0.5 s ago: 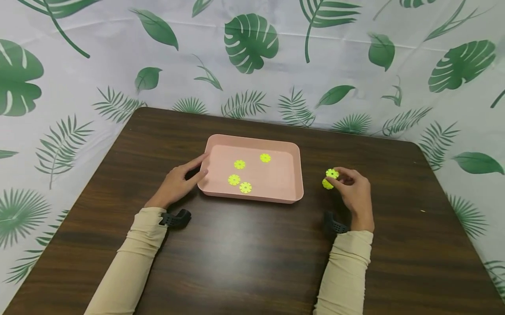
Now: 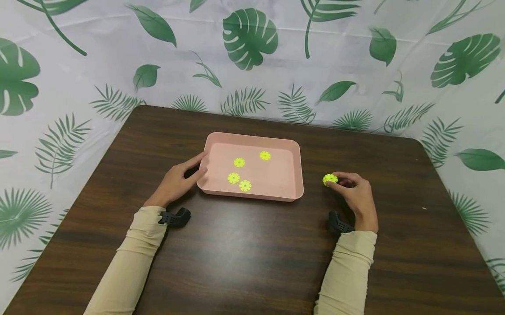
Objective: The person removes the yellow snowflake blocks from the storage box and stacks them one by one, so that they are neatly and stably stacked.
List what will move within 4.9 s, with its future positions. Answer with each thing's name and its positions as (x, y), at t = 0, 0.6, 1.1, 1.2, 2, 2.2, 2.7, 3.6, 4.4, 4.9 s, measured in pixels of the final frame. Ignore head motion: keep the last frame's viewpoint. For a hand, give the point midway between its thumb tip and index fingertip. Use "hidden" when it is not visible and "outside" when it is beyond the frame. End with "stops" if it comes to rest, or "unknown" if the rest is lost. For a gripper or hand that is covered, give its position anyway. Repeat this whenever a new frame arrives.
yellow snowflake block: (265, 156) (265, 156) (265, 156) (265, 156) (263, 157) (263, 158) (262, 158) (337, 172) (330, 179) (329, 179)
right hand: (333, 178) (332, 179) (324, 159) (312, 152) (264, 158) (264, 158) (262, 160) (337, 171) (333, 178) (312, 158)

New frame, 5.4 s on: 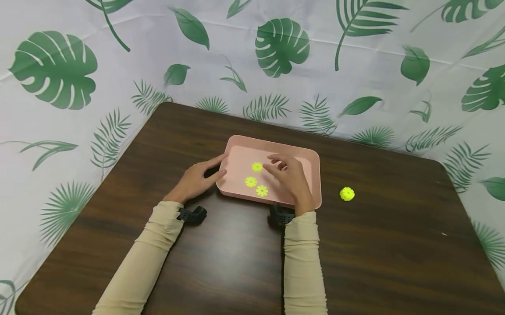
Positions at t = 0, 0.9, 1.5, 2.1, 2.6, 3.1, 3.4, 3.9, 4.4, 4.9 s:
yellow snowflake block: (257, 167) (257, 167) (260, 168) (332, 168) (356, 188) (354, 191) stops
right hand: (269, 162) (258, 168) (261, 170) (329, 169) (355, 188) (353, 189) (353, 190) (345, 179) (269, 171) (254, 183)

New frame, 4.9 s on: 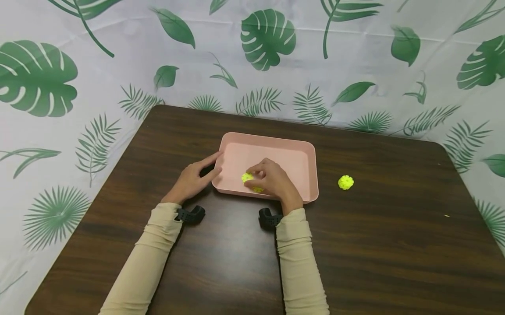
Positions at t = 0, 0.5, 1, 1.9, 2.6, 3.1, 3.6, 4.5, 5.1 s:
yellow snowflake block: (247, 178) (248, 176) (247, 175) (310, 161) (349, 179) stops
right hand: (249, 179) (248, 177) (248, 176) (311, 162) (352, 178) (350, 179) (350, 177) (254, 179) (256, 185)

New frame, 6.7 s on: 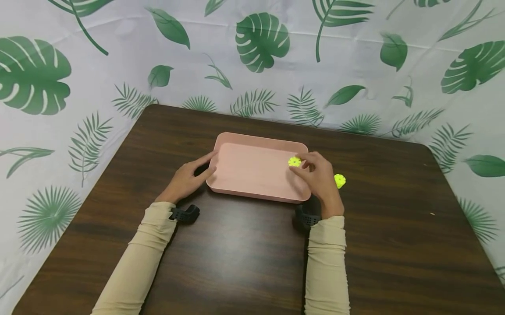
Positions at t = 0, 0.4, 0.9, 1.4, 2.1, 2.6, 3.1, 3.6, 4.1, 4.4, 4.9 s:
yellow snowflake block: (294, 162) (333, 165) (343, 176) (340, 178) stops
right hand: (295, 163) (333, 165) (345, 175) (344, 176) (336, 182) stops

